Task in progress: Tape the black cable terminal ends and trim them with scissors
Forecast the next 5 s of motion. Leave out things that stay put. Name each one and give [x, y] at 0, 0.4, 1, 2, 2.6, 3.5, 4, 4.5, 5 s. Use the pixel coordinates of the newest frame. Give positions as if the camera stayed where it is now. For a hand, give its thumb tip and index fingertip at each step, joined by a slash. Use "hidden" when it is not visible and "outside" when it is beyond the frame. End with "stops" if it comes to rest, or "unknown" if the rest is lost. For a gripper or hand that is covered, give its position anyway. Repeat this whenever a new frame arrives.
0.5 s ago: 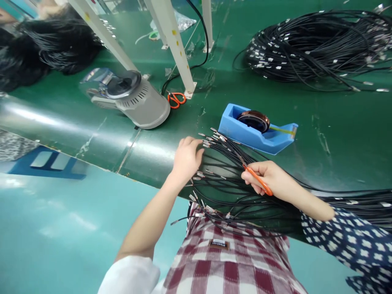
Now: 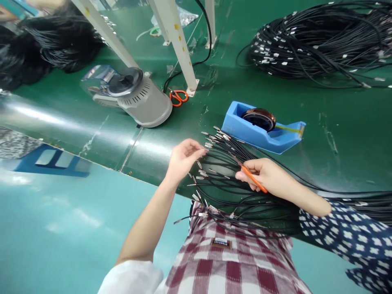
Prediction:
orange-handled scissors: [250, 175] [235, 169] [231, 172] [229, 173] [229, 173] [246, 161] [230, 162] [235, 159] [240, 152]
black cable with metal terminal: [211, 155] [210, 163] [209, 166] [207, 173] [208, 174] [213, 153] [210, 160] [212, 158] [213, 162]
left hand: [205, 151]/[200, 150] [202, 154]/[200, 159] [203, 157]/[203, 162] [198, 169]/[194, 164] [199, 170]/[193, 167] [204, 151]/[200, 151] [204, 156]/[200, 154] [204, 155]/[203, 151] [204, 154]/[204, 158]
right hand: [234, 177]/[251, 181] [223, 173]/[241, 173] [219, 176]/[239, 177] [217, 179]/[235, 174] [218, 179]/[239, 176] [232, 162]/[251, 165] [217, 164]/[229, 167] [218, 167]/[227, 165] [225, 156]/[239, 159]

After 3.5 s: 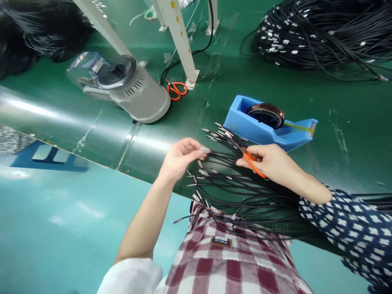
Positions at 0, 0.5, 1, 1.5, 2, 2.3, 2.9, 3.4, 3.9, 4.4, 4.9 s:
orange-handled scissors: [250, 161] [233, 162] [239, 160] [245, 152] [234, 172] [234, 172] [240, 177] [240, 176] [238, 178] [238, 176] [239, 180]
black cable with metal terminal: [214, 153] [211, 161] [214, 159] [215, 163] [215, 166] [216, 167] [219, 167] [219, 168] [218, 169] stops
left hand: [205, 150]/[201, 149] [206, 157]/[201, 154] [206, 155]/[204, 151] [206, 155]/[206, 159] [206, 154]/[203, 163] [207, 156]/[205, 162] [210, 158]/[208, 163] [210, 158]/[208, 162] [208, 160]/[205, 163] [209, 161]/[207, 166] [209, 162]/[208, 166]
right hand: [235, 162]/[255, 166] [220, 165]/[232, 167] [220, 168]/[230, 165] [228, 156]/[243, 159] [224, 176]/[244, 174] [222, 177]/[244, 175] [224, 185]/[250, 179] [223, 184]/[247, 179] [222, 185]/[251, 180] [224, 181]/[248, 179] [223, 188]/[251, 183]

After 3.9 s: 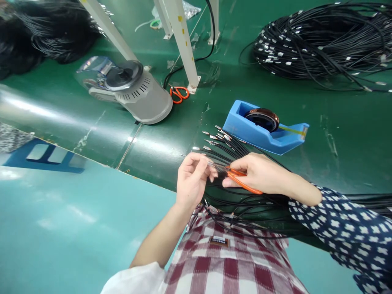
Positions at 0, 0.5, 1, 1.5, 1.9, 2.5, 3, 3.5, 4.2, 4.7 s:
orange-handled scissors: [236, 176] [237, 175] [237, 179] [242, 178] [242, 178] [245, 176] [235, 177] [240, 171] [239, 167] [240, 167]
black cable with metal terminal: [217, 167] [218, 168] [219, 169] [221, 169] [222, 169] [222, 171] [220, 171] [222, 172] [223, 174] [226, 177]
left hand: [208, 158]/[206, 162] [209, 159]/[207, 164] [210, 160]/[208, 165] [212, 161]/[210, 164] [214, 161]/[212, 163] [211, 160]/[209, 166] [211, 161]/[210, 166] [213, 160]/[211, 170] [217, 160]/[215, 167] [221, 160]/[215, 169]
right hand: [221, 182]/[248, 179] [223, 180]/[246, 178] [222, 186]/[248, 181] [225, 188]/[242, 189] [229, 186]/[244, 192] [227, 183]/[250, 178] [223, 181]/[242, 180] [227, 178]/[246, 174] [233, 170]/[245, 169] [232, 166]/[247, 167]

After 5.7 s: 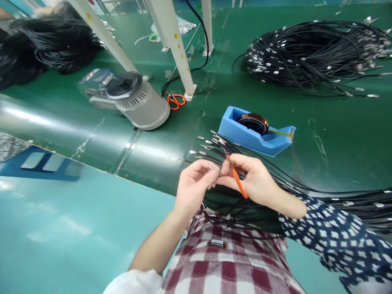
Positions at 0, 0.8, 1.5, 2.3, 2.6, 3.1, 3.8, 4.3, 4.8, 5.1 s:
orange-handled scissors: [236, 176] [242, 169] [238, 172] [261, 171] [319, 150] [336, 166] stops
black cable with metal terminal: [222, 175] [222, 176] [222, 178] [220, 176] [216, 173] [236, 176] [198, 165] [195, 165] [192, 165] [196, 172]
left hand: [219, 170]/[216, 170] [218, 167]/[218, 174] [219, 168]/[213, 174] [213, 162]/[210, 167] [208, 164]/[207, 165] [225, 168]/[228, 166] [174, 153]/[167, 153] [178, 157]/[171, 158] [177, 159]/[173, 159] [167, 162]/[173, 164]
right hand: [214, 183]/[227, 177] [230, 173]/[243, 172] [236, 166]/[245, 169] [244, 170]/[258, 175] [313, 154]/[316, 153] [336, 167]/[331, 162] [290, 191]/[284, 180] [274, 180]/[262, 179] [266, 183]/[268, 186] [236, 179]/[236, 182]

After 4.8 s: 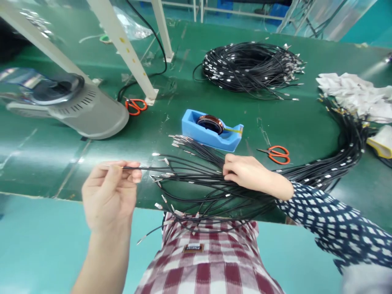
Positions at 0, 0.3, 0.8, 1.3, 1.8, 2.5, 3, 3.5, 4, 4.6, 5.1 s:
black cable with metal terminal: [147, 168] [155, 175] [129, 182] [127, 183] [126, 184] [126, 184] [128, 184] [139, 179] [135, 183] [131, 182] [139, 180]
left hand: [126, 163]/[124, 165] [115, 168]/[125, 170] [110, 179]/[117, 176] [114, 180]/[117, 180] [114, 180]/[116, 182] [112, 180]/[124, 181] [117, 179]/[126, 184] [131, 176]/[133, 177] [121, 179]/[129, 177] [120, 177]/[127, 179] [116, 172]/[125, 174]
right hand: [228, 176]/[230, 178] [199, 176]/[200, 179] [133, 183]/[136, 185] [126, 184]/[133, 182] [127, 182]/[137, 193] [126, 185]/[138, 194] [129, 184]/[139, 194] [140, 182]/[145, 192] [132, 189]/[137, 195] [129, 186]/[138, 193] [146, 184]/[151, 190]

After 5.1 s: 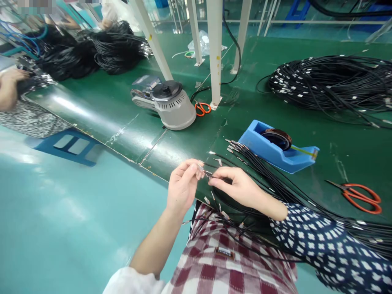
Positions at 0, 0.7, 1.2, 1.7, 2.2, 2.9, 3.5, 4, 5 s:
orange-handled scissors: [357, 196] [374, 200] [390, 204] [294, 197] [284, 193] [296, 197] [287, 197] stops
black cable with metal terminal: [208, 174] [234, 177] [263, 181] [267, 191] [264, 191] [264, 193] [263, 195] stops
left hand: [198, 163]/[202, 166] [223, 168]/[221, 166] [266, 176]/[266, 170] [267, 179]/[266, 176] [265, 178]/[267, 175] [265, 179]/[260, 176] [267, 183]/[265, 180] [268, 187]/[265, 184] [267, 186]/[263, 182]

